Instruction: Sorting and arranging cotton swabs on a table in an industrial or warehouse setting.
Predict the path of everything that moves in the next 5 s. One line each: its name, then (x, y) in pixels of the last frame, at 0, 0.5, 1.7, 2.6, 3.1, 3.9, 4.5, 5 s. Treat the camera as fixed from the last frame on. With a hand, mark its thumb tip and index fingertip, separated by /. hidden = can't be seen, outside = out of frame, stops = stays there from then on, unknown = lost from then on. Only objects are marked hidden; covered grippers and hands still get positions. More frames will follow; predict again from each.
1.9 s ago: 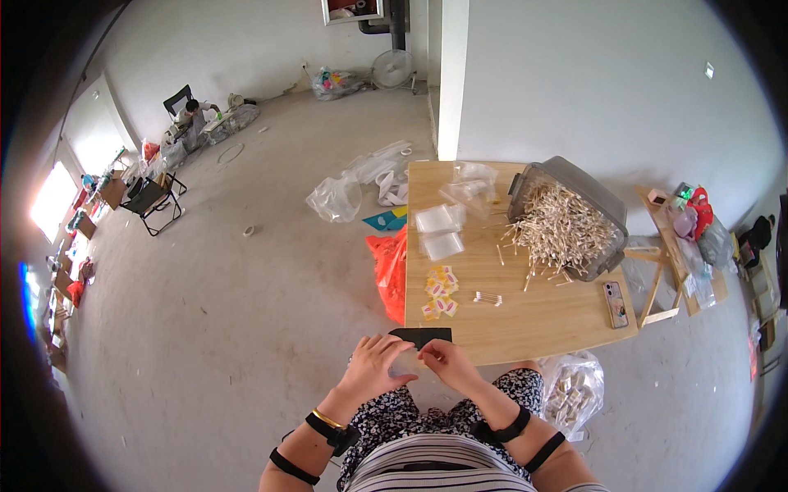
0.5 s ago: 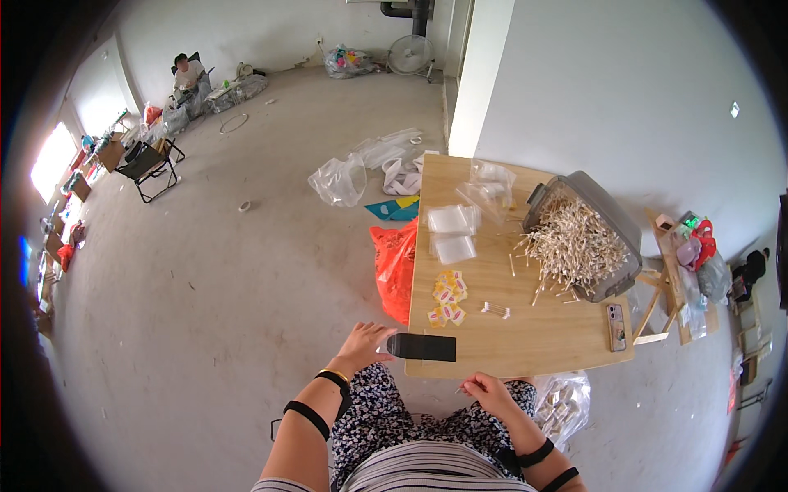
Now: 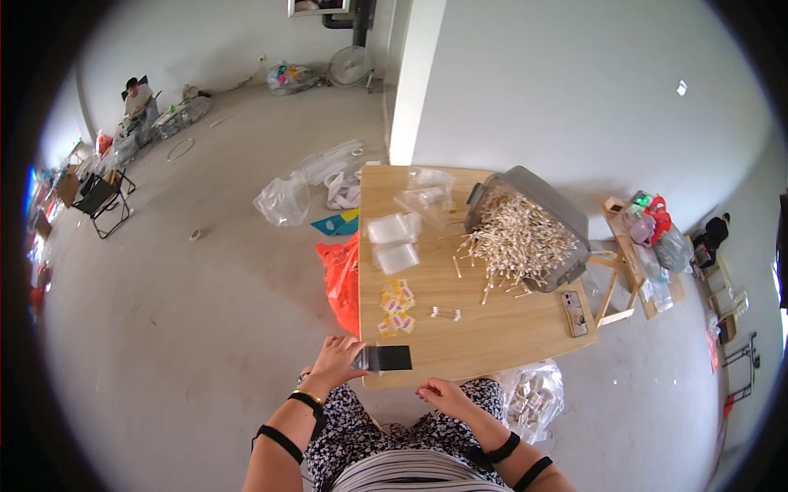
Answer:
small bunch of cotton swabs: (446, 314) (446, 314) (446, 314) (446, 314) (446, 314) (449, 329) (446, 332) (443, 327)
left hand: (369, 374)/(365, 345) (361, 375)/(371, 342) (323, 404)/(321, 393) (442, 345)/(440, 316) (441, 357)/(441, 328) (441, 358)/(443, 330) (438, 355)/(434, 324) (440, 355)/(432, 320)
right hand: (420, 392)/(420, 392) (428, 391)/(427, 391) (500, 372)/(496, 372) (489, 293)/(491, 282) (478, 275)/(478, 264) (454, 324)/(453, 309) (456, 302)/(462, 293) (445, 320)/(444, 313)

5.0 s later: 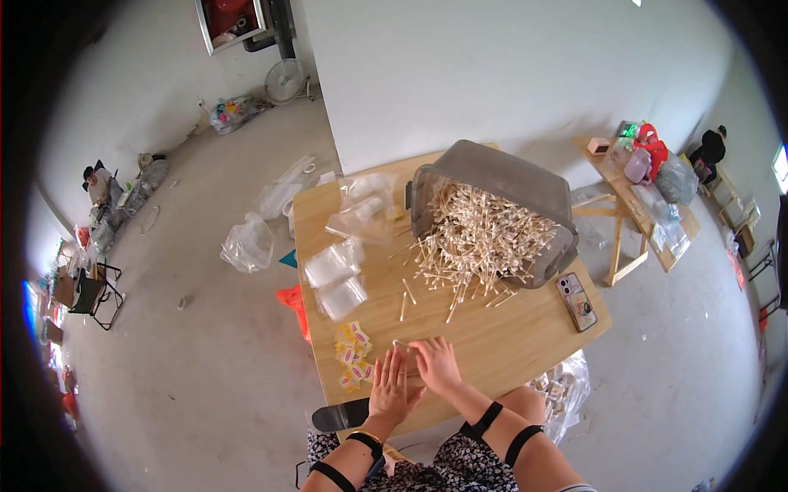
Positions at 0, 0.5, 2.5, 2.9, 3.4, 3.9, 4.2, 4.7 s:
left hand: (423, 390)/(403, 356) (424, 394)/(409, 360) (403, 374)/(400, 370) (403, 353)/(401, 349) (422, 389)/(412, 360) (427, 391)/(417, 360) stops
right hand: (418, 352)/(414, 345) (422, 345)/(424, 333) (427, 351)/(424, 348) (440, 352)/(437, 348) (405, 359)/(400, 346) (406, 312)/(409, 304) (421, 330)/(423, 320) (434, 303)/(433, 295)

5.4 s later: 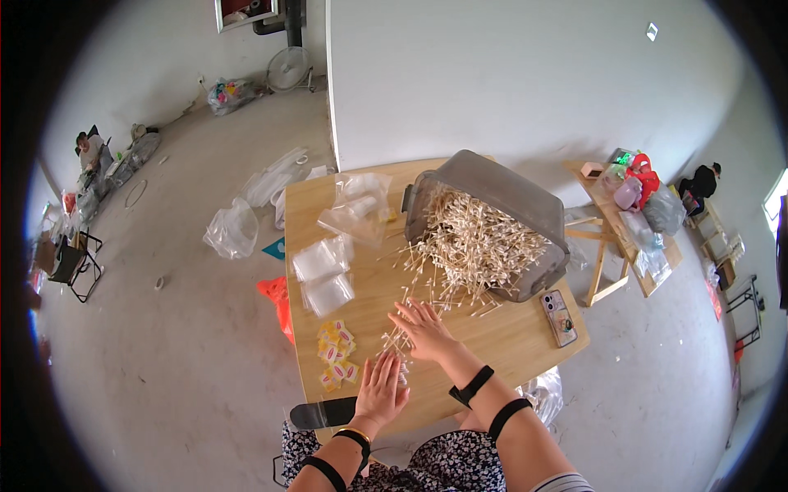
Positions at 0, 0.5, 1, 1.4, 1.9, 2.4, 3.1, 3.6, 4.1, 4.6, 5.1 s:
small bunch of cotton swabs: (396, 358) (399, 361) (404, 369) (404, 367) (404, 365) (412, 378) (399, 373) (402, 368) (403, 366) (402, 363) (409, 364)
right hand: (414, 344)/(391, 315) (416, 331)/(416, 325) (390, 350)/(409, 319) (404, 345)/(404, 328) (412, 360)/(404, 345) (435, 347)/(436, 346) (397, 353)/(396, 348) (424, 345)/(417, 327) (424, 324)/(422, 315) (425, 324)/(421, 317) (415, 335)/(418, 331)

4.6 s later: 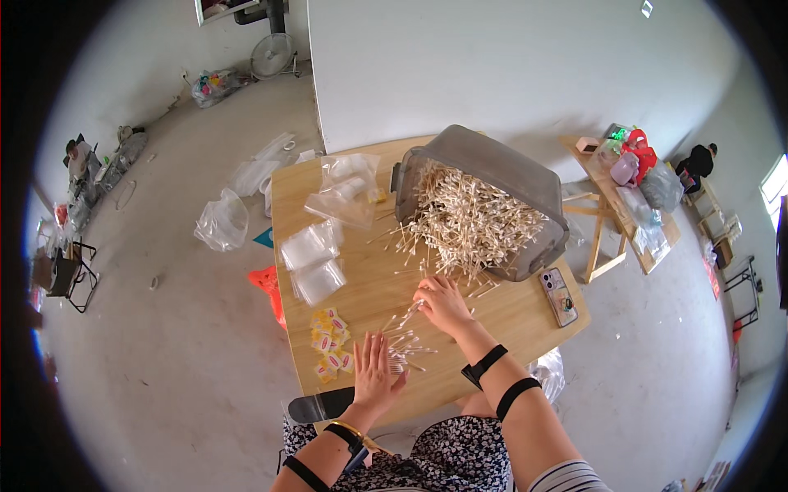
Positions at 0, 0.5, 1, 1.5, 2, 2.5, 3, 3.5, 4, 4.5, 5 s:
left hand: (406, 371)/(383, 336) (411, 373)/(405, 337) (406, 363)/(389, 329) (405, 361)/(389, 330) (370, 329)/(371, 315) (387, 329)/(387, 327) (352, 316)/(346, 318) (395, 322)/(393, 316) (400, 365)/(388, 320) (398, 360)/(386, 317) (386, 353)/(385, 328)
right hand: (422, 307)/(418, 299) (412, 318)/(415, 314) (417, 280)/(428, 269) (430, 314)/(425, 308) (436, 320)/(427, 315) (439, 311)/(438, 309) (436, 325)/(434, 320) (441, 339)/(436, 328) (395, 331)/(390, 316) (416, 362)/(418, 353) (428, 343)/(429, 342)

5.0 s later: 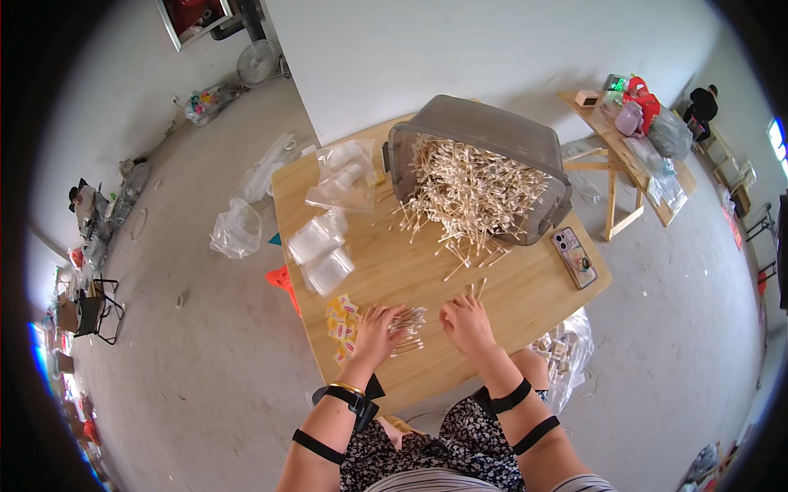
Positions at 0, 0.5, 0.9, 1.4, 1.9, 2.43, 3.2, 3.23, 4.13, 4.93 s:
left hand: (404, 334)/(400, 308) (390, 337)/(372, 306) (398, 330)/(386, 300) (426, 336)/(397, 300) (421, 338)/(397, 303) (419, 333)/(397, 297) (415, 331)/(394, 296) (415, 328)/(394, 294) (415, 356)/(394, 318) (416, 346)/(397, 308)
right hand: (444, 319)/(445, 318) (419, 297)/(412, 292) (408, 313)/(401, 297) (440, 320)/(441, 301) (436, 322)/(436, 302) (432, 322)/(434, 302) stops

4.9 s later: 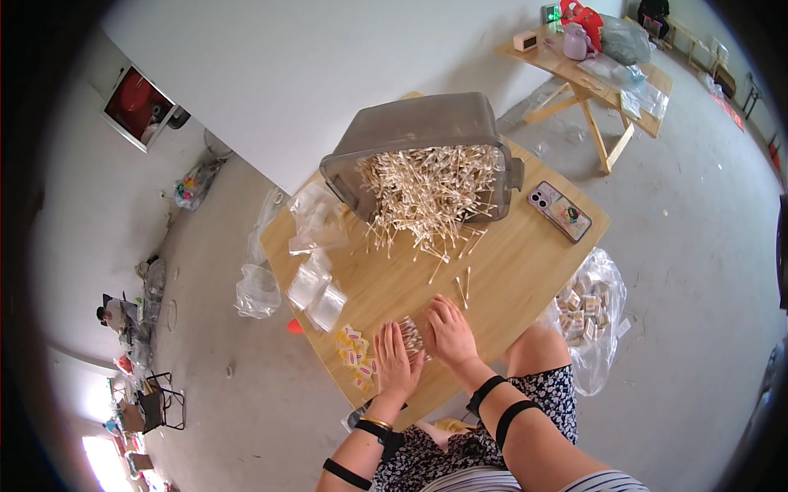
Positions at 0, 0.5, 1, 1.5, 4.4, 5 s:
small bunch of cotton swabs: (405, 337) (401, 319) (402, 336) (403, 339) (409, 340) (409, 340)
left hand: (425, 352)/(396, 323) (423, 335)/(393, 307) (439, 361)/(405, 333) (447, 382)/(415, 350) (353, 453)/(324, 443) (417, 416)/(389, 393)

